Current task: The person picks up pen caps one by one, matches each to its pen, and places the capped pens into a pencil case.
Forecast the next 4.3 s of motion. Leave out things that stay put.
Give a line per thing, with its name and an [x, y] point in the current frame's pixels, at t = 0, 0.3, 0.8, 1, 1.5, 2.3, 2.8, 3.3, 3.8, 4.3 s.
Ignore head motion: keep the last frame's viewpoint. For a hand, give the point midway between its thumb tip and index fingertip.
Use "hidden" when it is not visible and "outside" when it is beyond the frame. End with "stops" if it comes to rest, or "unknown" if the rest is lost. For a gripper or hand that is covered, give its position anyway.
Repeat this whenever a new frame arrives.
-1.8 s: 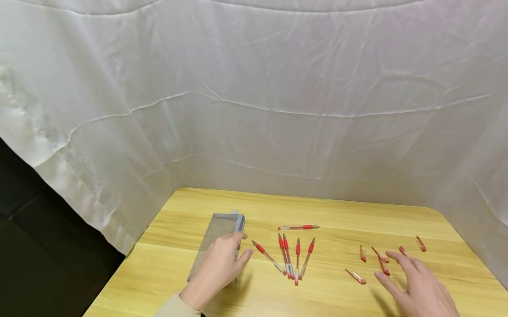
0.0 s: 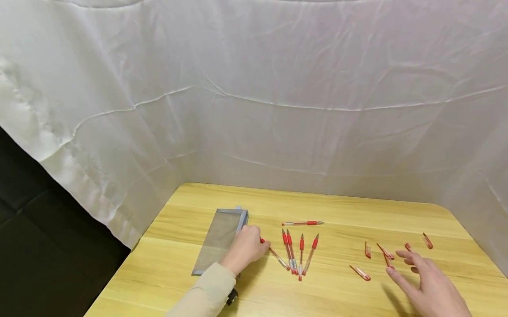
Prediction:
red gel pen: [274, 253] [275, 253] [277, 252] [276, 252] [274, 252] [270, 252] [269, 253] [266, 254] stops

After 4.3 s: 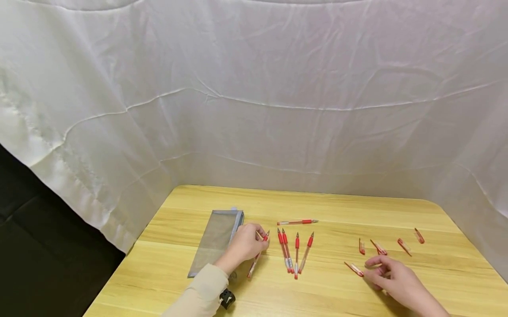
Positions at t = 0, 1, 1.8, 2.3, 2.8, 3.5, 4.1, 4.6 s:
red gel pen: [260, 254] [261, 255] [262, 256] [264, 257] [266, 259] [270, 260] [276, 261] [281, 262]
clear red pen cap: [355, 269] [355, 269] [354, 268] [354, 268] [355, 268] [355, 265] [350, 262] [346, 262]
left hand: [268, 241] [269, 248] [271, 249] [274, 250] [276, 252] [281, 254] [287, 256] [292, 259]
right hand: [365, 268] [361, 271] [359, 271] [359, 272] [359, 271] [358, 268] [353, 265] [350, 265]

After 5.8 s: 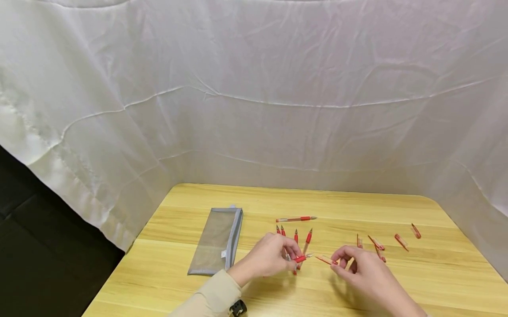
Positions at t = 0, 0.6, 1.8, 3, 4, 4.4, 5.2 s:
red gel pen: [291, 262] [292, 266] [293, 268] [297, 270] [304, 269] [305, 268] [309, 269]
clear red pen cap: [327, 262] [325, 262] [324, 268] [320, 268] [323, 262] [325, 255] [326, 247]
left hand: [300, 264] [301, 266] [300, 269] [304, 270] [306, 270] [308, 270] [313, 269]
right hand: [332, 266] [330, 266] [329, 270] [327, 270] [329, 258] [331, 251] [331, 243]

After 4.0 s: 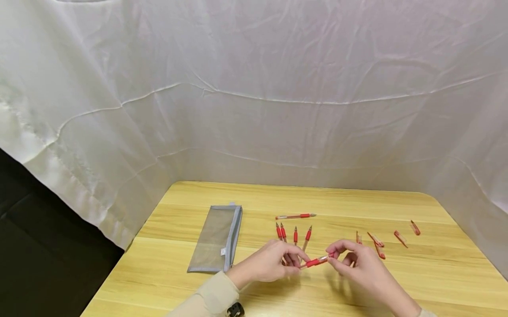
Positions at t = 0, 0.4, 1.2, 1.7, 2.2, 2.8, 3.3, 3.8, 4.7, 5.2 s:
red gel pen: [303, 267] [305, 266] [309, 266] [312, 267] [312, 268] [311, 270] [304, 266] [293, 256] [272, 246] [266, 247]
clear red pen cap: [323, 259] [324, 253] [326, 244] [325, 243] [322, 244] [322, 244] [317, 243] [300, 233] [274, 223] [268, 226]
left hand: [306, 268] [308, 268] [313, 267] [316, 268] [315, 269] [314, 271] [309, 265] [298, 251] [275, 236] [268, 237]
right hand: [329, 256] [330, 248] [330, 240] [329, 240] [325, 241] [325, 242] [328, 242] [335, 242] [356, 240] [368, 241]

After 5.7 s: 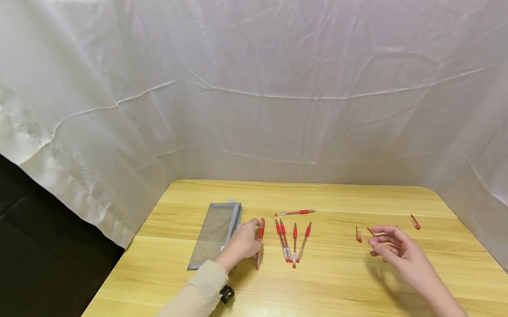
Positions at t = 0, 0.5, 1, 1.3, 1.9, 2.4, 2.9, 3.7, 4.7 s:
left hand: [261, 234] [257, 235] [256, 239] [256, 240] [257, 238] [260, 234] [274, 230] [282, 231] [282, 230]
right hand: [373, 237] [380, 236] [385, 236] [386, 236] [388, 236] [390, 239] [396, 237] [406, 235] [410, 236]

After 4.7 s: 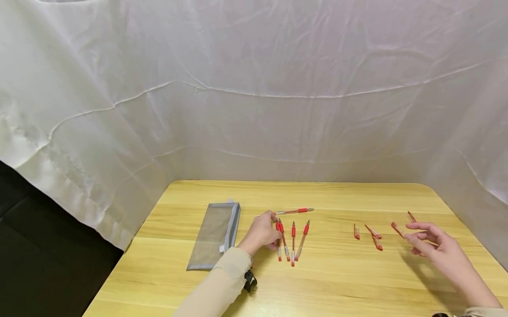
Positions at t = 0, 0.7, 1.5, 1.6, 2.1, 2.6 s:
right hand: [407, 233] [406, 232] [402, 231] [400, 231] [386, 229] [372, 230]

